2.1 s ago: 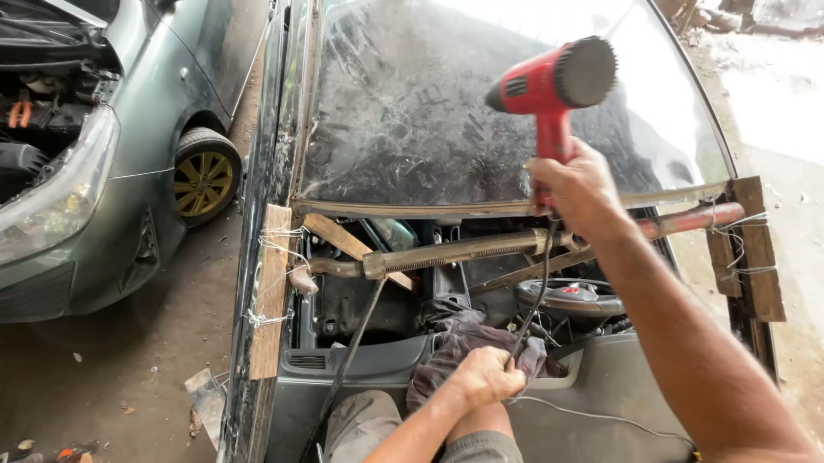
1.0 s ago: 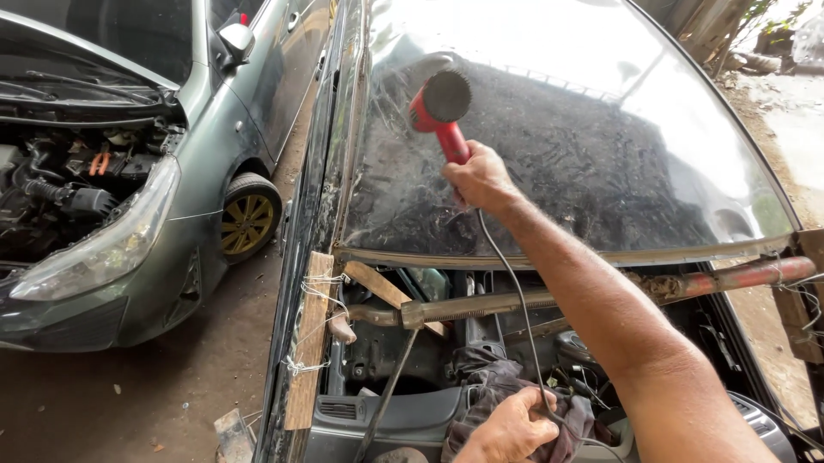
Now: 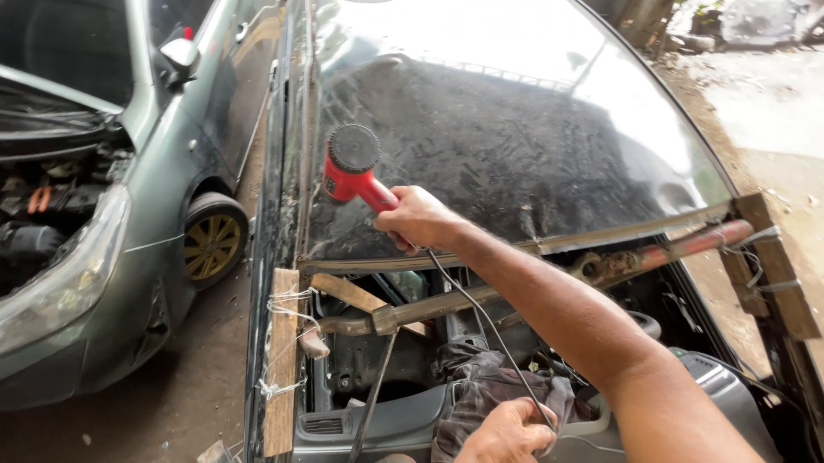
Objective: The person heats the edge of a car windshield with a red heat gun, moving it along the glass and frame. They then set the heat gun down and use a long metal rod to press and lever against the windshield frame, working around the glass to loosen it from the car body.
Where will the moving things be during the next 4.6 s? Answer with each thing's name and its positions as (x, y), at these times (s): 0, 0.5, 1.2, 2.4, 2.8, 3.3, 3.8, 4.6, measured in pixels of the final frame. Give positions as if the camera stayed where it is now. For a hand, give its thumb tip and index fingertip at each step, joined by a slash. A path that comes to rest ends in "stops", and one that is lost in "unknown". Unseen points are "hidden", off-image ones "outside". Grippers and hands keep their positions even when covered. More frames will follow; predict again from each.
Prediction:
red heat gun: (353, 167) (395, 128) (381, 141) (523, 98) (562, 99) (614, 109) (672, 122) (569, 127)
left hand: (551, 437)/(556, 428) (544, 427)/(548, 414) (548, 434)/(552, 422) (574, 447)/(577, 425) (577, 453)/(580, 433) (585, 462)/(589, 440) outside/(598, 444) outside
right hand: (380, 226)/(385, 222) (405, 186)/(414, 179) (395, 201)/(401, 192) (517, 156)/(520, 153) (548, 155)/(552, 153) (595, 165)/(600, 159) (643, 176)/(649, 174) (559, 187)/(564, 184)

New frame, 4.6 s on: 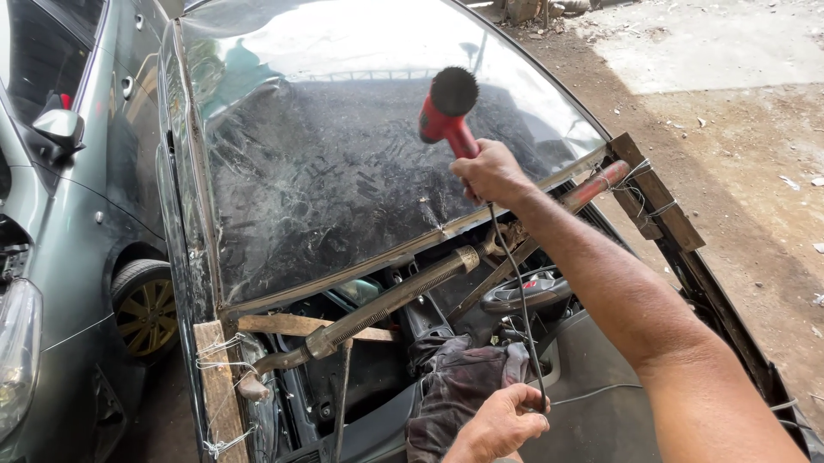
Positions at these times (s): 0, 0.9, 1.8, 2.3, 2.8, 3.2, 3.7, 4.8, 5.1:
red heat gun: (447, 111) (383, 138) (563, 114) (477, 159) (453, 196) (537, 156) (598, 135) (651, 134) (649, 133)
left hand: (546, 425)/(547, 408) (535, 422)/(541, 413) (558, 446)/(563, 430) (563, 454)/(564, 445) (564, 450)/(564, 448) (570, 451)/(571, 446) (572, 439)/(572, 431) (560, 432)/(564, 410) (562, 434)/(564, 411)
right hand: (454, 166)/(460, 162) (403, 196)/(406, 189) (548, 170)/(554, 166) (484, 223)/(491, 216) (470, 258)/(472, 246) (535, 214)/(543, 213) (586, 191)/(589, 191) (627, 182)/(633, 179) (624, 182)/(630, 178)

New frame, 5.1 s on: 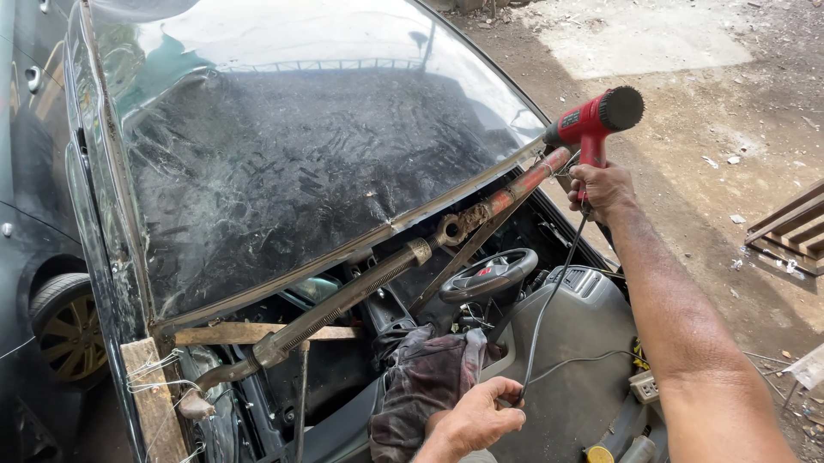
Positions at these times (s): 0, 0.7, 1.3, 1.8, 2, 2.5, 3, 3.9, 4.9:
red heat gun: (594, 123) (574, 122) (551, 133) (519, 157) (507, 160) (482, 166) (446, 179) (415, 197) (362, 228)
left hand: (522, 420)/(524, 398) (523, 424)/(526, 404) (521, 436)/(525, 420) (519, 450)/(521, 437) (518, 452)/(518, 441) (516, 451)/(516, 441) stops
right hand: (573, 171)/(578, 167) (559, 172)/(563, 170) (540, 185)/(544, 184) (515, 210)/(521, 210) (506, 214)/(510, 214) (485, 223)/(489, 226) (458, 240)/(462, 234) (435, 260)/(440, 253) (384, 290)/(388, 277)

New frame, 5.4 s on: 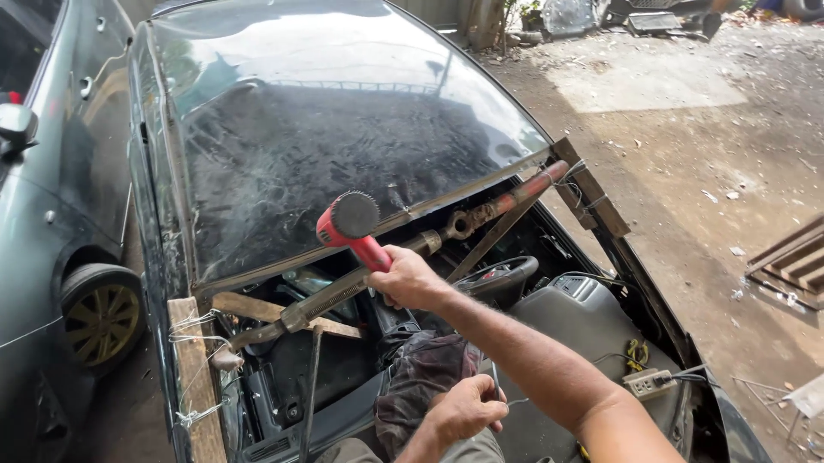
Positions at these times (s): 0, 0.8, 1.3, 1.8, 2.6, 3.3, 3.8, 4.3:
red heat gun: (350, 226) (429, 186) (479, 167) (444, 181) (346, 213) (298, 244) (381, 227) (453, 193)
right hand: (366, 281)/(371, 269) (432, 239)/(440, 234) (474, 215)/(481, 213) (446, 235)/(453, 234) (355, 266)/(361, 259) (310, 300)/(317, 286) (388, 282)/(392, 271) (449, 245)/(455, 239)

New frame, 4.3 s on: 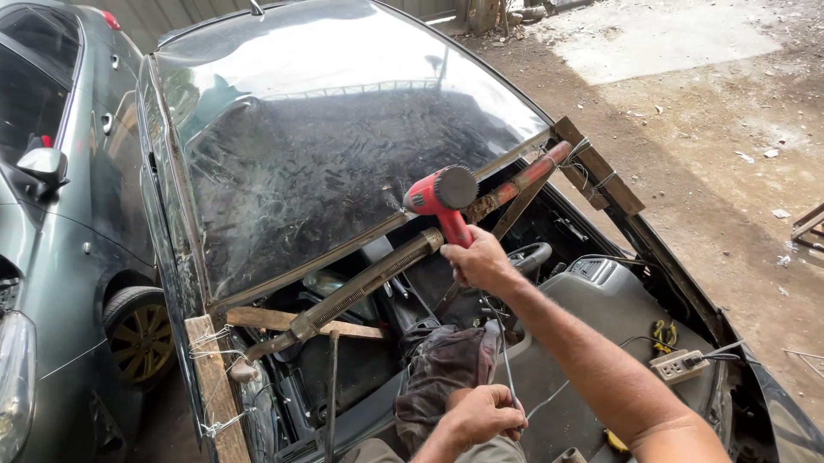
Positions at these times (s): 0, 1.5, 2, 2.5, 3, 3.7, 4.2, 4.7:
red heat gun: (442, 197) (580, 142) (552, 150) (469, 178) (414, 199) (335, 231) (301, 254) (349, 220)
left hand: (522, 417)/(522, 417) (507, 407)/(510, 382) (516, 407)/(519, 390) (511, 412)/(513, 404) (509, 411)/(506, 404) (499, 403)/(496, 401) (495, 403)/(491, 401) (502, 407)/(498, 405)
right hand: (442, 249)/(450, 242) (554, 181)/(563, 178) (536, 199)/(541, 195) (471, 232)/(478, 227) (423, 256)/(432, 249) (351, 286)/(359, 275) (320, 307)/(327, 291) (358, 274)/(366, 262)

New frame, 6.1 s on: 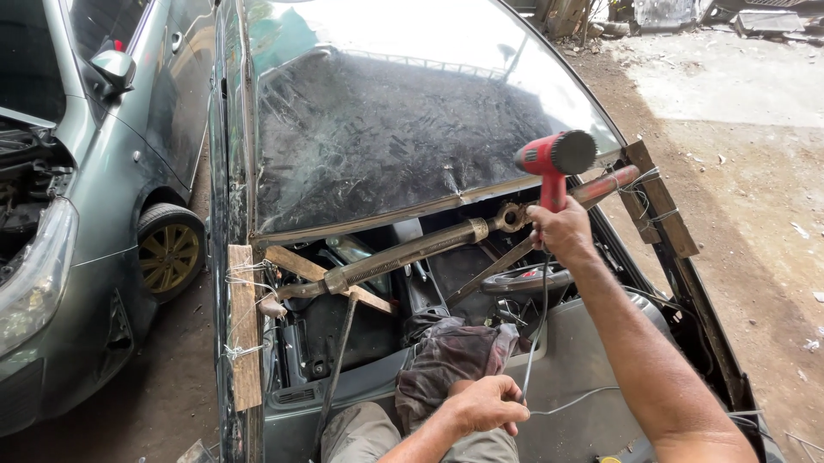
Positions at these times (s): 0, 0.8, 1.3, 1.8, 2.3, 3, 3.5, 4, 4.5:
red heat gun: (555, 158) (495, 123) (436, 126) (398, 158) (414, 191) (519, 201) (525, 204) (519, 199) (471, 193)
left hand: (525, 414)/(522, 407) (523, 403)/(521, 397) (517, 393)/(516, 389) (522, 401)/(521, 398) (525, 415)/(523, 413) (549, 418)/(553, 413) (545, 423)/(536, 410) (513, 372)/(513, 377) (482, 314)/(478, 314)
right hand: (532, 207)/(542, 208) (483, 179)/(493, 175) (439, 181)/(447, 177) (405, 214)/(416, 207) (414, 243)/(424, 228) (492, 246)/(498, 246) (499, 246)/(503, 249) (498, 245)/(503, 246) (461, 248)/(462, 239)

